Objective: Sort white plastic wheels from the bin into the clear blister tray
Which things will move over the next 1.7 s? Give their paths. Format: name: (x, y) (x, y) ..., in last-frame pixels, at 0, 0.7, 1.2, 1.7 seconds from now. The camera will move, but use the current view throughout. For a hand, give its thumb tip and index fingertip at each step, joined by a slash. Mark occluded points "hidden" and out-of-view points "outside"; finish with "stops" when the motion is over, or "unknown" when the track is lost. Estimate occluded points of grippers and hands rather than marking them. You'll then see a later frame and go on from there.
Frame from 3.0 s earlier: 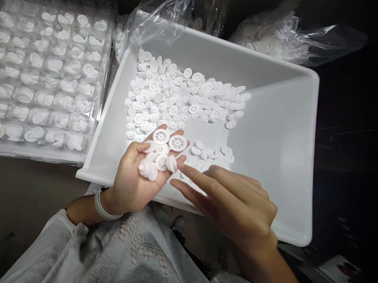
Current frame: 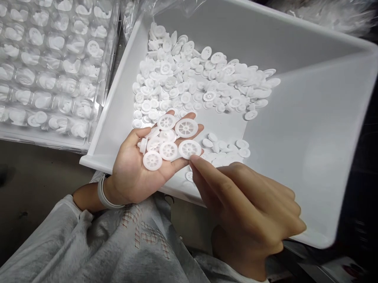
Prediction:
left hand: (158, 125)/(176, 109) (151, 123)/(173, 106) (154, 123)/(185, 106) (153, 123)/(180, 103)

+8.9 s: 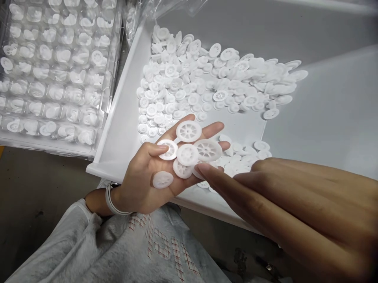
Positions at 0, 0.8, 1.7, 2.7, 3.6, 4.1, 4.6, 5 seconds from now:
left hand: (175, 141)/(197, 113) (178, 142)/(202, 114) (176, 143)/(199, 116) (172, 138)/(188, 113) (170, 141)/(198, 112) (166, 138)/(203, 118) (167, 138)/(194, 119) (169, 136)/(195, 114)

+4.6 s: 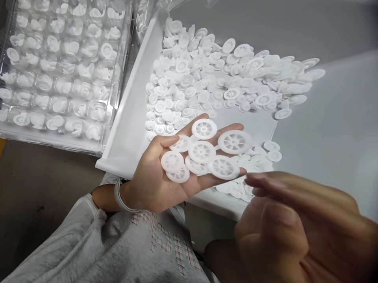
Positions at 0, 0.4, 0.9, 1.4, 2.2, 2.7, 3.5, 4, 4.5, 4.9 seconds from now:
handful of white plastic wheels: (201, 153) (204, 153) (205, 156) (190, 170) (194, 179) (219, 201) (210, 206) (205, 184) (213, 171) hidden
set of four white plastic wheels: hidden hidden hidden (219, 147) (240, 160) (287, 162) (268, 175) (268, 182) (252, 175) (264, 175)
left hand: (184, 134)/(212, 115) (187, 133)/(215, 110) (195, 140)/(212, 112) (203, 153)/(234, 123) (206, 162)/(236, 134) (231, 176)/(272, 155) (250, 207)/(268, 188) (248, 188)/(265, 164) (255, 175)/(261, 156) (249, 178)/(258, 172)
right hand: (263, 194)/(288, 174) (246, 192)/(367, 144) (299, 170)/(352, 104) (225, 132)/(205, 124) (220, 143)/(211, 140) (329, 141)/(296, 142) (329, 169)/(333, 132) (354, 176)/(348, 128) (282, 154)/(296, 124) (280, 149)/(296, 123)

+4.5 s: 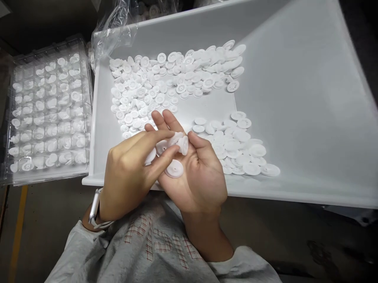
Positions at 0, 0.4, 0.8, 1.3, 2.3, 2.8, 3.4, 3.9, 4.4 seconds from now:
handful of white plastic wheels: (150, 157) hidden hidden hidden hidden hidden hidden (162, 165) hidden
set of four white plastic wheels: (174, 151) (184, 148) (186, 148) (188, 148) (188, 149) (189, 148) (187, 148) (190, 153) (188, 151)
left hand: (174, 150)/(173, 137) (177, 154)/(182, 148) (156, 165)/(162, 156) (155, 157)/(164, 146) (156, 165)/(172, 155) (156, 165)/(170, 158) (165, 163)/(173, 151) (179, 152)/(179, 138) (190, 170)/(187, 147)
right hand: (190, 130)/(169, 113) (191, 126)/(173, 111) (198, 124)/(193, 134) (208, 126)/(202, 142) (206, 129)/(198, 144) (206, 130)/(200, 145) (216, 127)/(195, 121) (214, 132)/(180, 104) (213, 128)/(180, 104)

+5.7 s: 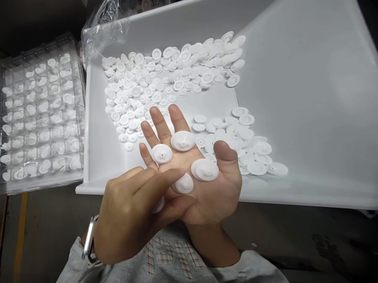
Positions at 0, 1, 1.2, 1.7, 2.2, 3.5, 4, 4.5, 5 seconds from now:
handful of white plastic wheels: (158, 205) (132, 180) (134, 178) (119, 184) (117, 166) hidden hidden hidden (87, 156)
set of four white plastic wheels: (184, 160) (179, 161) (178, 161) (179, 162) (177, 168) hidden hidden hidden hidden
left hand: (186, 196)/(178, 176) (154, 170)/(154, 152) (157, 166)/(155, 148) (150, 172)/(148, 156) (128, 155)/(131, 149) unknown
right hand: (218, 137)/(172, 105) (203, 138)/(171, 107) (202, 135)/(170, 107) (198, 135)/(175, 113) (165, 133)/(169, 156) (22, 85)/(26, 79) (20, 88)/(26, 84) (14, 93)/(18, 87) (23, 163)/(27, 154)

